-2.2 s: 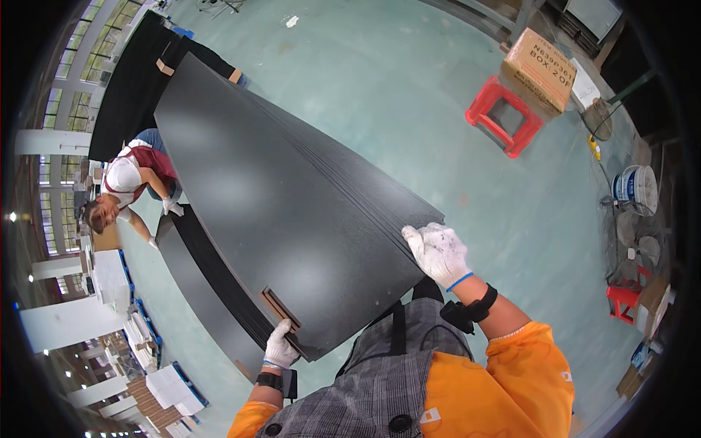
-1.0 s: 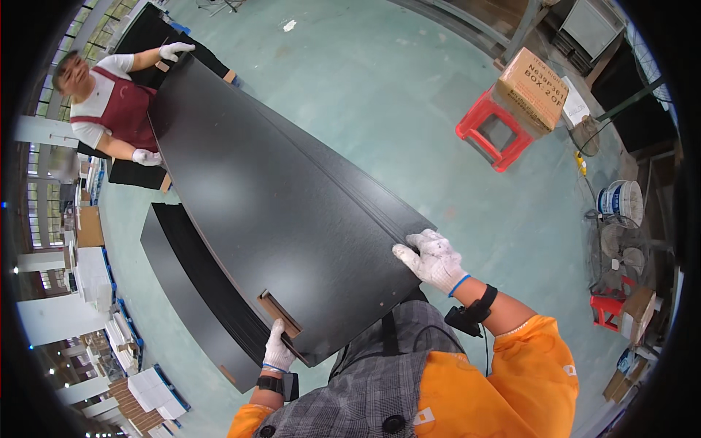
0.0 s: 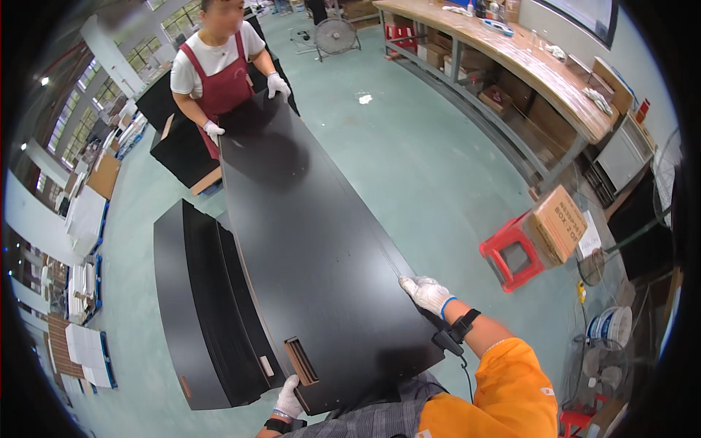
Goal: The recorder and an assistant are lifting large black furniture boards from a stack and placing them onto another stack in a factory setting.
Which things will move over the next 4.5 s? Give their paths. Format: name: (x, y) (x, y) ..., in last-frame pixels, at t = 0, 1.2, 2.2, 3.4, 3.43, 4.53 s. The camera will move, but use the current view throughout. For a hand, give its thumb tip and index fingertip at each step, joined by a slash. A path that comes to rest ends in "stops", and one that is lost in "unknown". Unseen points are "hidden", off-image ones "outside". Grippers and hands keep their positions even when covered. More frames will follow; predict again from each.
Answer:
bundle of long black slotted boards: (307, 246) (269, 237) (178, 349) (207, 332) (208, 332) (184, 344)
left hand: (294, 377)/(306, 375) (295, 389)/(311, 383) (187, 411)/(202, 406) (176, 401)/(179, 400) (177, 400)/(181, 400) (177, 399)/(191, 402)
right hand: (400, 280)/(409, 281) (423, 312)/(409, 282) (245, 397)/(262, 393) (237, 386)/(254, 389) (237, 386)/(255, 389) (227, 388)/(247, 391)

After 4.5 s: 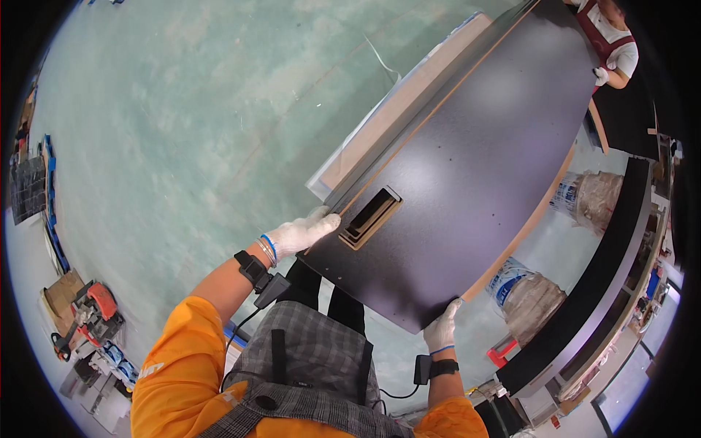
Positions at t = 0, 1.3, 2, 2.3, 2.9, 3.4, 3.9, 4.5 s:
bundle of long black slotted boards: (482, 170) (450, 168) (430, 169) (435, 170) (428, 176) (420, 178) (416, 182) (414, 181)
left hand: (339, 219)/(326, 215) (286, 244)/(318, 237) (293, 245)/(328, 248) (306, 245)/(340, 254) (302, 246)/(337, 237) (296, 236)/(335, 236) (305, 236)/(341, 228) (304, 239)/(338, 225)
right hand: (456, 298)/(441, 297) (334, 262)/(359, 238) (348, 269)/(373, 251) (353, 265)/(379, 252) (354, 264)/(384, 256) (357, 263)/(386, 259) (352, 264)/(383, 258) (350, 272)/(380, 259)

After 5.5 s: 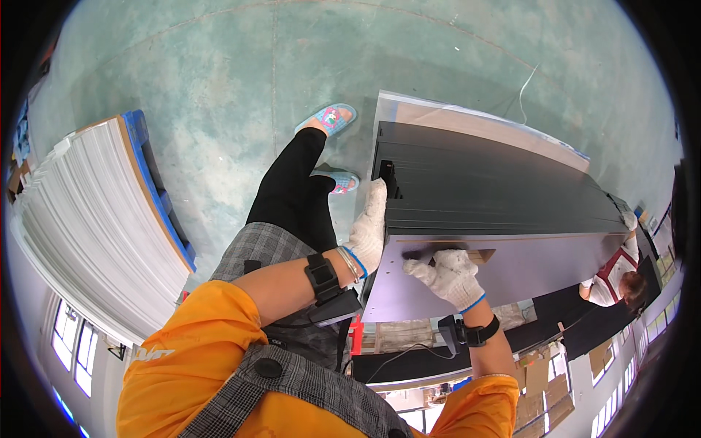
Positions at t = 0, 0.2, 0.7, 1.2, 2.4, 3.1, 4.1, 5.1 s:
bundle of long black slotted boards: (524, 263) (522, 263) (511, 259) (494, 244) (476, 215) (519, 204) (551, 194) (528, 206)
left hand: (373, 183)/(384, 197) (377, 179)/(399, 199) (414, 190)/(394, 163) (426, 240)/(411, 183) (411, 191)/(393, 166) (443, 195)/(422, 155) (476, 150)/(466, 107) (450, 176)/(430, 148)
right hand: (401, 271)/(430, 272) (402, 270)/(431, 270) (415, 265)/(437, 249) (370, 297)/(376, 292) (390, 303)/(371, 287) (372, 307)/(366, 281) (361, 283)/(366, 270) (355, 305)/(354, 282)

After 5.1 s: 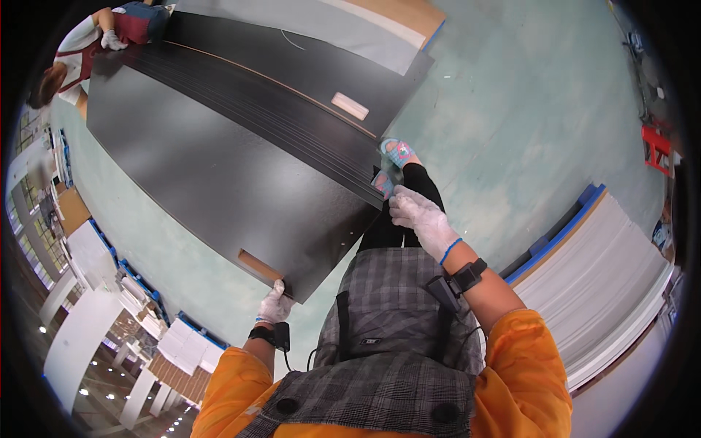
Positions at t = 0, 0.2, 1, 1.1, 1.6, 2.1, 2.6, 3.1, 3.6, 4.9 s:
bundle of long black slotted boards: (208, 170) (213, 157) (144, 133) stops
left hand: (279, 282)/(289, 274) (280, 279)/(290, 270) (409, 131)/(337, 135) (484, 85)/(404, 78) unknown
right hand: (396, 197)/(393, 189) (381, 220)/(386, 192) (599, 178)/(595, 183) (606, 175)/(601, 183) (620, 46)/(611, 46) unknown

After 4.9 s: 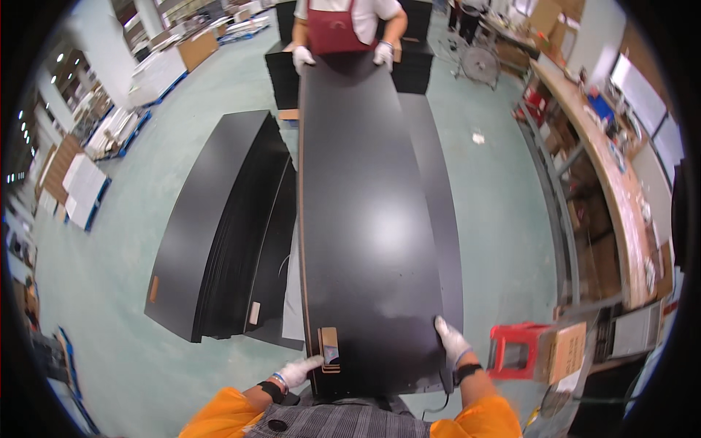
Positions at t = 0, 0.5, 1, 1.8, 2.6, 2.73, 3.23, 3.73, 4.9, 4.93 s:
bundle of long black slotted boards: (367, 214) (369, 222) (271, 238) (190, 244) (186, 243) (186, 244) (182, 240) (180, 239) (187, 247) (187, 246)
left hand: (319, 356)/(325, 358) (320, 355)/(315, 355) (223, 349)/(238, 351) (152, 299)/(159, 308) (147, 302)/(154, 308) (146, 303)/(155, 308) (145, 305)/(155, 308) (146, 308)/(152, 307) (153, 319)/(162, 313) (153, 319)/(162, 313)
right hand: (438, 317)/(436, 320) (446, 306)/(442, 321) (332, 332)/(338, 336) (219, 318)/(227, 330) (224, 322)/(238, 334) (222, 320)/(238, 333) (216, 314)/(226, 325) (217, 316)/(224, 325) (223, 310)/(234, 318) (223, 310)/(235, 318)

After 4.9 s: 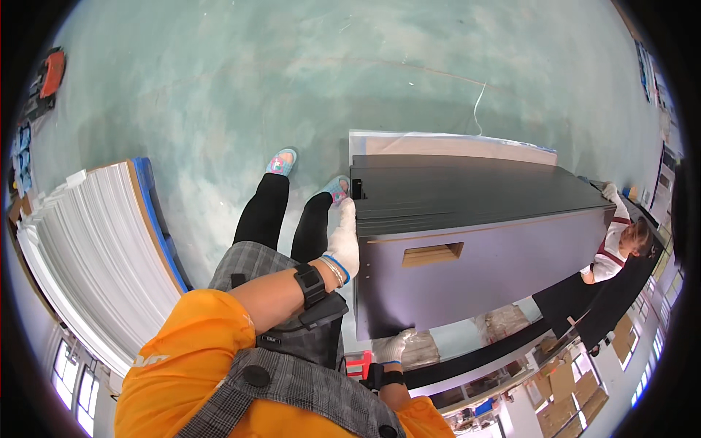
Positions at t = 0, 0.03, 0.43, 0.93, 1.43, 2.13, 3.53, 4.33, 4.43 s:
bundle of long black slotted boards: (493, 263) (494, 263) (495, 264) (495, 263) (495, 263) (498, 261) (509, 284) stops
left hand: (344, 199)/(368, 213) (345, 199)/(368, 213) (343, 196)/(376, 207) (342, 191)/(367, 204) (376, 188)/(358, 174) (393, 238)/(385, 206) (246, 206)/(234, 163) (352, 371)/(357, 348) (356, 368)/(360, 350)
right hand: (410, 327)/(396, 314) (409, 325)/(396, 314) (394, 324)/(393, 316) (414, 325)/(397, 311) (415, 327)/(397, 311) (410, 325)/(390, 307) (354, 351)/(342, 352) (285, 393)/(284, 384) (277, 394)/(276, 384)

